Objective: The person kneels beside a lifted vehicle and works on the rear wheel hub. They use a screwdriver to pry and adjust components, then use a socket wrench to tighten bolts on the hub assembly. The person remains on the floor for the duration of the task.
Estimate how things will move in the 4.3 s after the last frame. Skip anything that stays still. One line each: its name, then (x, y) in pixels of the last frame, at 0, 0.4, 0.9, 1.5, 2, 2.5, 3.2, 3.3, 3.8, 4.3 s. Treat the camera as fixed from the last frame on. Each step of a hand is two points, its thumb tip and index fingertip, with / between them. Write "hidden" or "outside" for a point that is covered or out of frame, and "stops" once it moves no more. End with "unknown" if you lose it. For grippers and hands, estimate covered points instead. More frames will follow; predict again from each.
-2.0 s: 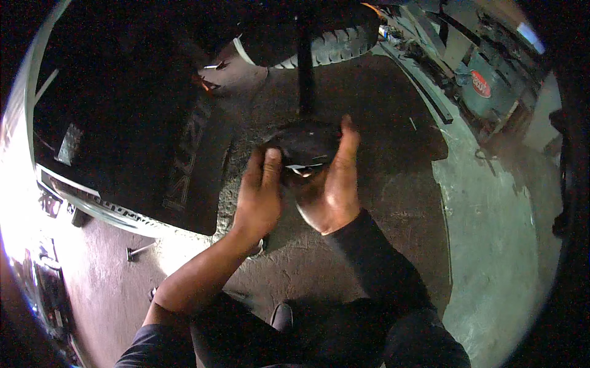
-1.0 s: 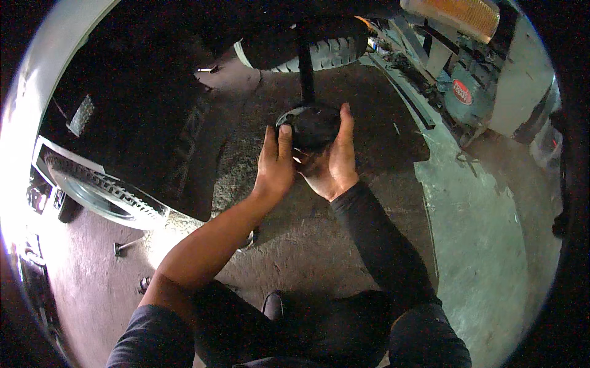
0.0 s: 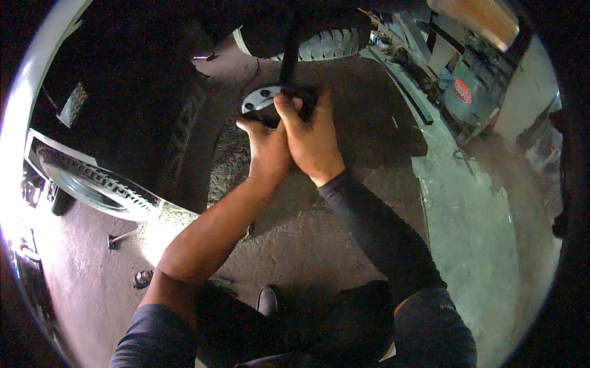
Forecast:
axle shaft with round flange: (281, 94) (323, 102) (343, 97) (278, 102) (316, 107) (312, 93) (331, 82) stops
left hand: (296, 118)/(266, 96) (333, 132)/(301, 122) (300, 109)/(326, 106) (263, 117)/(252, 102) (297, 126)/(285, 116) (316, 105)/(291, 79) (323, 105)/(304, 79) (329, 110)/(302, 85) (313, 102)/(297, 92) (285, 116)/(265, 99)
right hand: (277, 99)/(295, 91) (328, 108)/(346, 99) (342, 105)/(361, 99) (288, 112)/(300, 106) (328, 121)/(333, 121) (340, 101)/(331, 99) (361, 91)/(362, 89) (354, 99)/(363, 98) (343, 103)/(351, 99) (364, 114)/(379, 112)

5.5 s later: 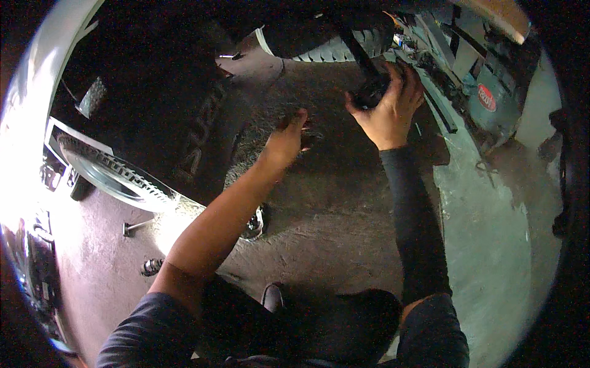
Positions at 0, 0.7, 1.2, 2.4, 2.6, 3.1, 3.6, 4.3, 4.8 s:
left hand: (304, 119)/(301, 119) (301, 163)/(305, 152) (213, 259)/(204, 245) (148, 306)/(151, 300) (139, 305)/(144, 303) (106, 313)/(109, 314) (77, 262)/(75, 250) (88, 253)/(95, 238) (125, 236)/(133, 222)
right hand: (352, 93)/(386, 64) (241, 142)/(244, 97) (78, 202)/(61, 172) (93, 142)/(92, 96) (91, 145)/(89, 102) (85, 137)/(79, 118) (96, 163)/(88, 144) (237, 302)/(241, 294) (206, 283)/(219, 285)

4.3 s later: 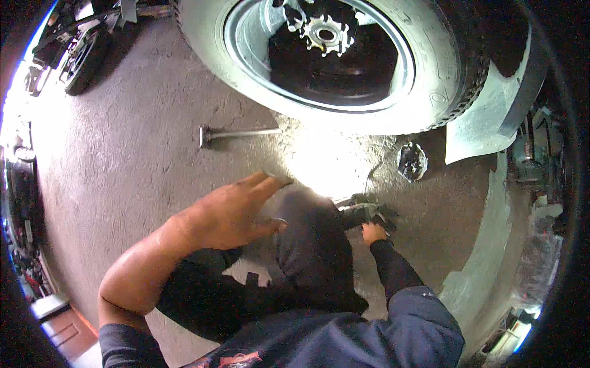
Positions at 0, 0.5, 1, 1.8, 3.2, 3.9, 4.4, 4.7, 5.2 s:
blue-handled screwdriver: (385, 237) (392, 240) (334, 105) (322, 90) (324, 89) (321, 88) (326, 88) (331, 74) (330, 70)
left hand: (278, 227)/(282, 183) (326, 170)/(332, 145) (299, 139)/(294, 111) (323, 102)/(318, 101) (326, 96)/(330, 96) (326, 97)/(328, 99) (331, 91)/(334, 91) (342, 89)/(347, 90) (296, 73)/(299, 80)
right hand: (364, 233)/(365, 224) (407, 225)/(409, 224) (331, 66)/(323, 74) (314, 54)/(313, 56) (314, 47)/(313, 55) (314, 50)/(311, 56) (314, 56)/(321, 65) (335, 92)/(350, 89) (333, 84)/(344, 78)

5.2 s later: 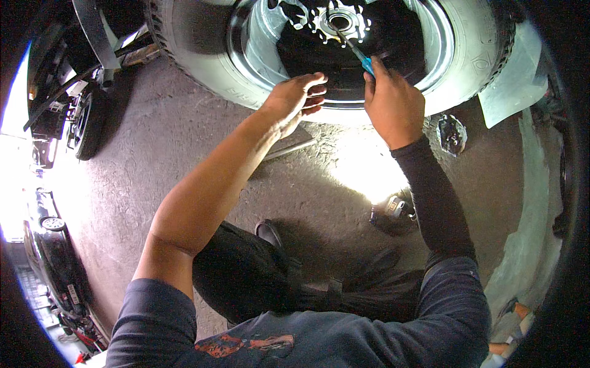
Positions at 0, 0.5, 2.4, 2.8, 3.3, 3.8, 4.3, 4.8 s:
blue-handled screwdriver: (363, 60) (375, 51) (368, 55) (365, 71) (361, 73) (353, 73) (343, 64) (324, 58)
left hand: (322, 74)/(325, 81) (320, 73)/(325, 80) (315, 32)/(305, 24) (318, 27)/(307, 21) (319, 28)/(309, 21) (321, 30)/(310, 20) (321, 31)/(316, 21) (319, 30)/(319, 20)
right hand: (368, 75)/(376, 65) (383, 60)/(390, 63) (373, 67)/(376, 61) (372, 85)/(363, 91) (366, 82)/(354, 90) (359, 78)/(342, 81) (347, 66)/(335, 71) (333, 48)/(320, 63)

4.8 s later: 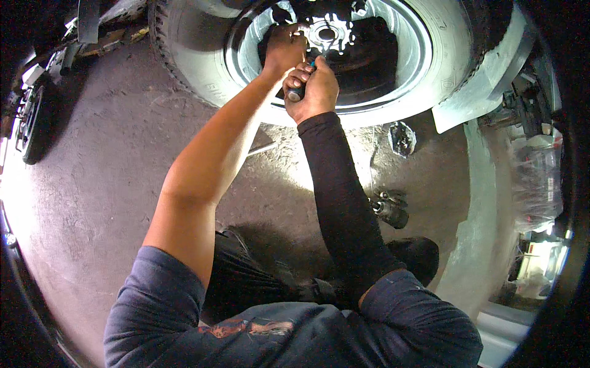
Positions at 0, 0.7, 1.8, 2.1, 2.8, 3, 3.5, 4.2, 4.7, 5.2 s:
blue-handled screwdriver: (313, 64) (318, 61) (328, 66) (343, 65) (322, 62) (318, 63) (345, 57) (339, 80) (348, 79) (349, 71)
left hand: (302, 37)/(302, 28) (305, 36)/(309, 32) (304, 36)/(308, 32) (305, 37)/(306, 28) (305, 34)/(308, 28) (307, 33)/(309, 29) (306, 36)/(307, 32) (334, 49)/(337, 57) (326, 43)/(333, 53) (307, 42)/(319, 53)
right hand: (320, 57)/(310, 69) (337, 62)/(332, 65) (335, 75)/(341, 76) (353, 75)/(359, 74) (333, 77)/(336, 71) (325, 75)/(328, 67) (347, 65)/(349, 66) (336, 92)/(335, 83) (333, 84)/(331, 76) (321, 82)/(327, 65)

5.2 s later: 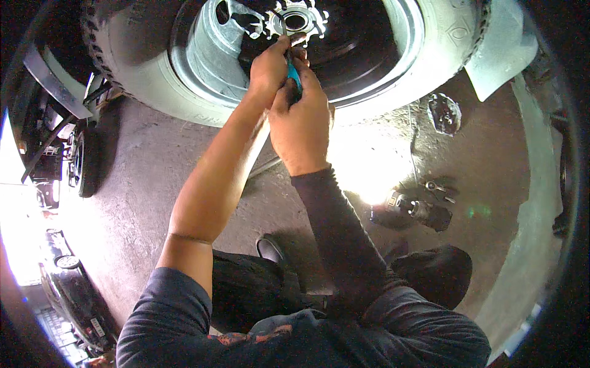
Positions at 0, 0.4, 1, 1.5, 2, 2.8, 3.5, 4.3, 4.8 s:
blue-handled screwdriver: (291, 66) (312, 68) (328, 61) (335, 62) (337, 77) (333, 139) (324, 187) stops
metal lock washer ring: (295, 21) (295, 21) (295, 21) (293, 25) (292, 26) (269, 47) (276, 149) (453, 121) hidden
left hand: (282, 38)/(301, 44) (292, 39)/(312, 41) (308, 40)/(320, 49) (275, 41)/(274, 37) (279, 29)/(278, 28) (268, 51)/(257, 46) (268, 147)/(266, 140) (256, 203)/(255, 180) (267, 204)/(265, 186)
right hand: (289, 83)/(295, 60) (315, 83)/(316, 71) (341, 74)/(339, 85) (346, 70)/(341, 76) (346, 82)/(339, 94) (327, 148)/(330, 150) (312, 125)/(306, 136) (462, 122)/(462, 124) (414, 133)/(425, 143)

